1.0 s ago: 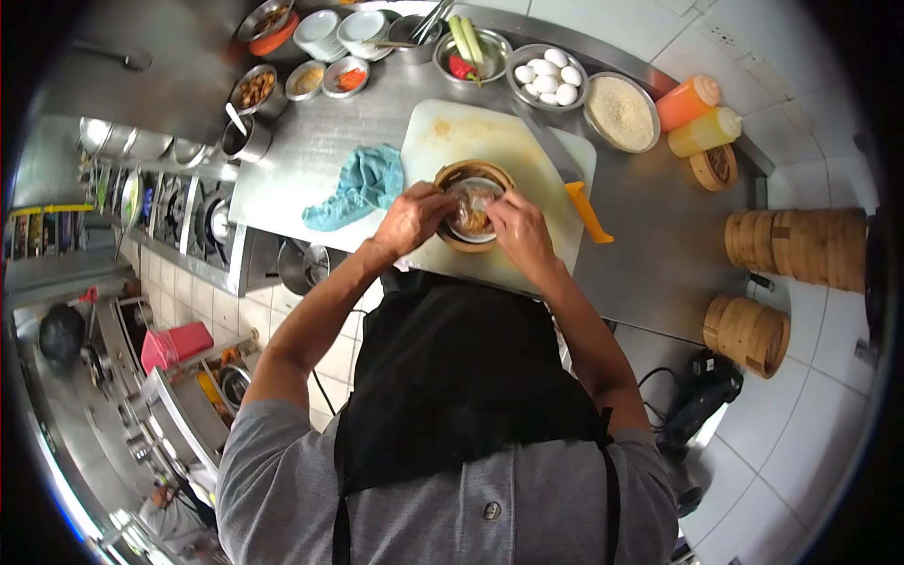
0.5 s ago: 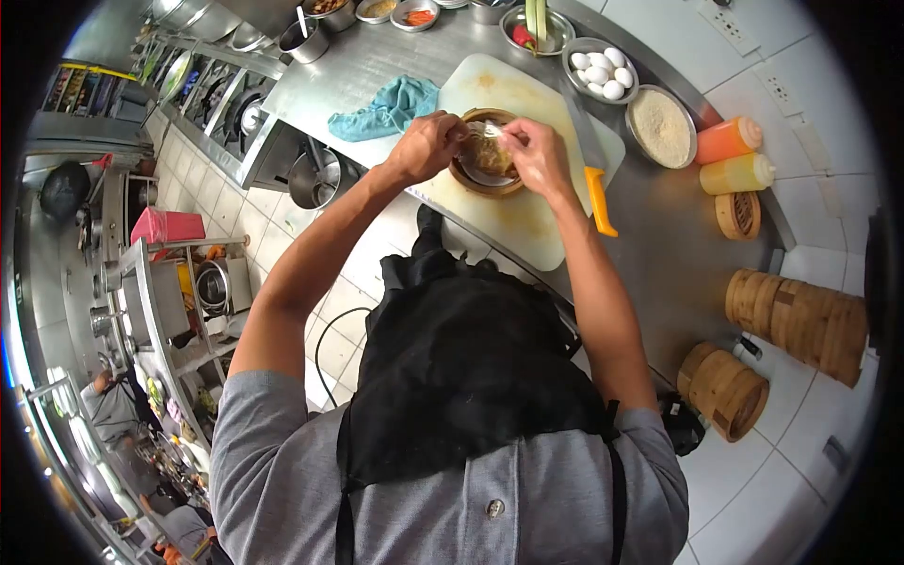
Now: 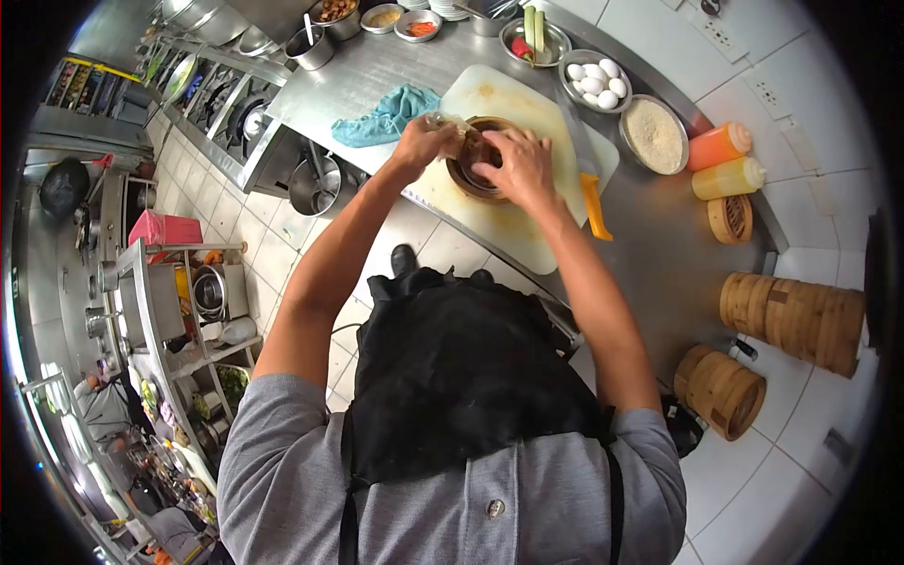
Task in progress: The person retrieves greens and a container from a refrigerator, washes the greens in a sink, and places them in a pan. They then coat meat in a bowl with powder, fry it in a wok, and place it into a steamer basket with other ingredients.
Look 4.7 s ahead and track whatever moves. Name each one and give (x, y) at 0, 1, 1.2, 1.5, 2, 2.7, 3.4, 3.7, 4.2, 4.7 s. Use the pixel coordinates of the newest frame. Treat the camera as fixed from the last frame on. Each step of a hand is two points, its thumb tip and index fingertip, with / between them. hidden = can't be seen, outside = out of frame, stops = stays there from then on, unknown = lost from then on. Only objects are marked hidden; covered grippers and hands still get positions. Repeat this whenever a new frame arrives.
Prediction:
clear sauce-stained plastic wrap: (455, 134) (227, 287) (244, 372) (264, 361) (248, 276) (235, 266) (237, 295) (214, 252) (238, 294) (203, 291)
bamboo steamer basket with a dish of meat: (484, 158) (484, 158) (484, 158) (484, 158) (484, 158) (484, 158) (484, 158) (487, 159) (492, 160) (539, 160)
pinch of carrot strips: hidden hidden hidden (411, 24) (433, 34) hidden hidden hidden hidden hidden
left hand: (453, 128)/(455, 127) (218, 284)/(221, 275) (235, 370)/(235, 361) (254, 359)/(255, 351) (243, 273)/(248, 265) (229, 265)/(233, 257) (230, 295)/(231, 286) (209, 251)/(213, 245) (233, 291)/(237, 285) (196, 291)/(201, 282)
right hand: (483, 165)/(489, 138) (416, 31)/(421, 26) (418, 29)/(426, 25) (412, 23)/(419, 22) (435, 46)/(442, 51) (403, 58)/(410, 48) (379, 13)/(383, 13) outside/(388, 1) (483, 159)/(486, 152) (517, 185)/(524, 182)

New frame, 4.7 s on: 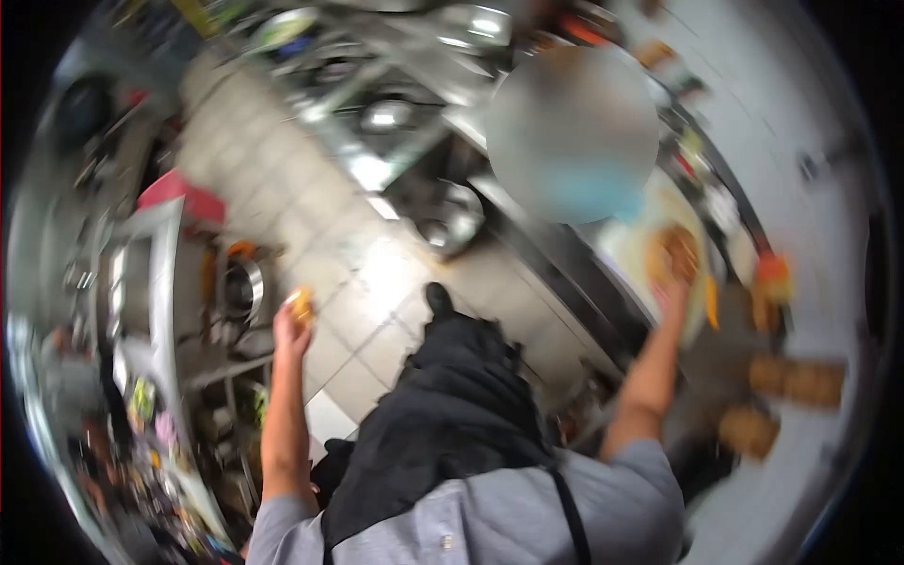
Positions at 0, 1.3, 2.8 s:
bamboo steamer basket with a dish of meat: (674, 256) (446, 202) outside
left hand: (290, 302)/(298, 291) outside outside
right hand: (673, 276)/(668, 273) (401, 165)/(390, 180) outside

